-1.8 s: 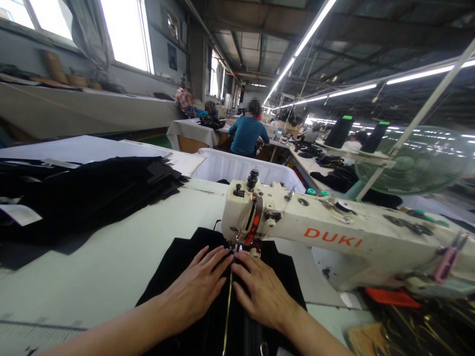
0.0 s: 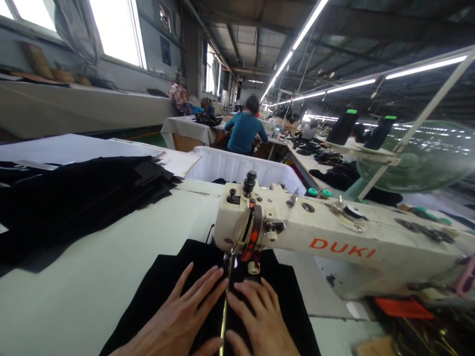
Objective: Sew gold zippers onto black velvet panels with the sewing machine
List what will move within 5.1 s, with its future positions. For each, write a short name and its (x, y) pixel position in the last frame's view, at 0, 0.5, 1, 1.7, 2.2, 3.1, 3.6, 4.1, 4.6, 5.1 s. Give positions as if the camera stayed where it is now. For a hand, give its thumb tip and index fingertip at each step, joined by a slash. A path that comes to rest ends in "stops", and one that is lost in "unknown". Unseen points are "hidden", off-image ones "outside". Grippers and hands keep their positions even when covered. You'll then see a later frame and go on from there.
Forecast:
black velvet panel with gold zipper: (223, 318) (225, 312) (225, 311) (223, 311) (225, 309) (224, 315) (223, 331) (221, 334) (218, 338) (220, 334)
left hand: (217, 338)/(233, 285) (217, 334)/(230, 281) (218, 330)/(232, 278) (215, 333)/(235, 280) (214, 322)/(232, 272) (222, 312)/(234, 266) outside outside outside outside
right hand: (233, 325)/(225, 296) (228, 323)/(225, 295) (227, 322)/(225, 295) (236, 316)/(225, 286) (240, 311)/(225, 279) (233, 300)/(226, 271) outside outside outside outside

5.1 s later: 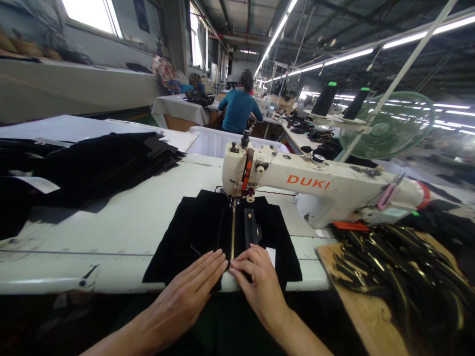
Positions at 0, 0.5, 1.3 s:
left hand: (205, 282)/(231, 265) (203, 282)/(231, 265) (206, 288)/(226, 277)
right hand: (232, 268)/(226, 267) (247, 274)/(239, 254) (244, 286)/(234, 282)

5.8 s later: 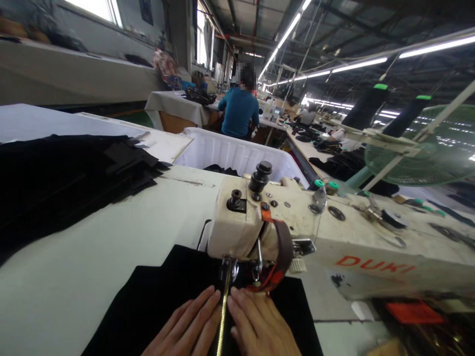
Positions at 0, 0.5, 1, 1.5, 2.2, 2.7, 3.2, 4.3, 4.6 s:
black velvet panel with gold zipper: (223, 321) (221, 342) outside outside (216, 355) (218, 352) (217, 350) hidden hidden
pink thread snips: hidden outside (353, 296) (233, 297) hidden hidden hidden (323, 304) (365, 304)
right hand: (238, 317)/(227, 300) outside unknown

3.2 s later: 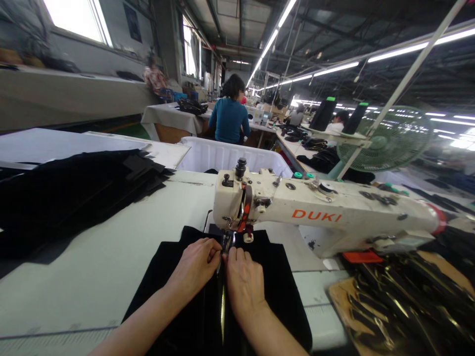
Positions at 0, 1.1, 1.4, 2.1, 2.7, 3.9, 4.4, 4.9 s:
black velvet panel with gold zipper: (223, 291) hidden hidden (226, 287) (227, 271) stops
pink thread snips: hidden (288, 248) (315, 243) (393, 228) stops
right hand: (231, 256)/(230, 259) (293, 248)/(294, 245) (424, 204)/(423, 217) (236, 268)/(226, 253) (234, 265)/(226, 254) (232, 266)/(224, 252) (231, 269)/(224, 255) (230, 265)/(226, 248)

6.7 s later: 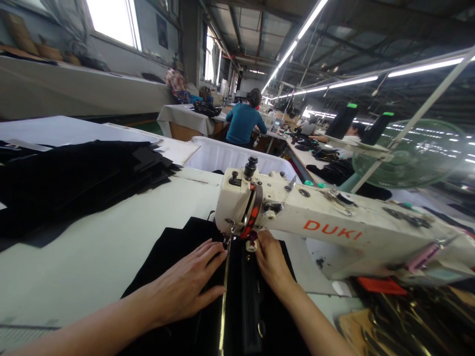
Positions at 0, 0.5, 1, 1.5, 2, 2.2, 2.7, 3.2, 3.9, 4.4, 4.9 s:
black velvet panel with gold zipper: (223, 287) (221, 303) (221, 308) (219, 307) (217, 307) (219, 298) (221, 269) (219, 248) (220, 237) stops
left hand: (222, 286)/(231, 253) outside/(221, 331) outside/(220, 347) outside outside outside/(220, 354) (178, 313)/(226, 301) (195, 277)/(227, 270) (205, 261)/(230, 256) stops
right hand: (251, 234)/(246, 247) outside/(215, 331) outside/(211, 348) outside outside/(205, 351) (219, 344)/(211, 339) (222, 296)/(216, 296) (226, 269)/(219, 267) (235, 258)/(237, 245) (237, 236)/(236, 235) (231, 257)/(225, 249)

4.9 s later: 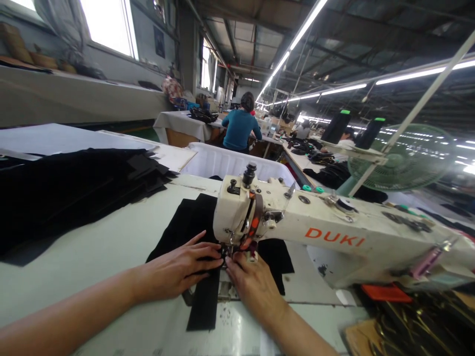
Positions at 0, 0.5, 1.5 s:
left hand: (204, 273)/(228, 265) (203, 273)/(226, 268) (196, 264)/(227, 256)

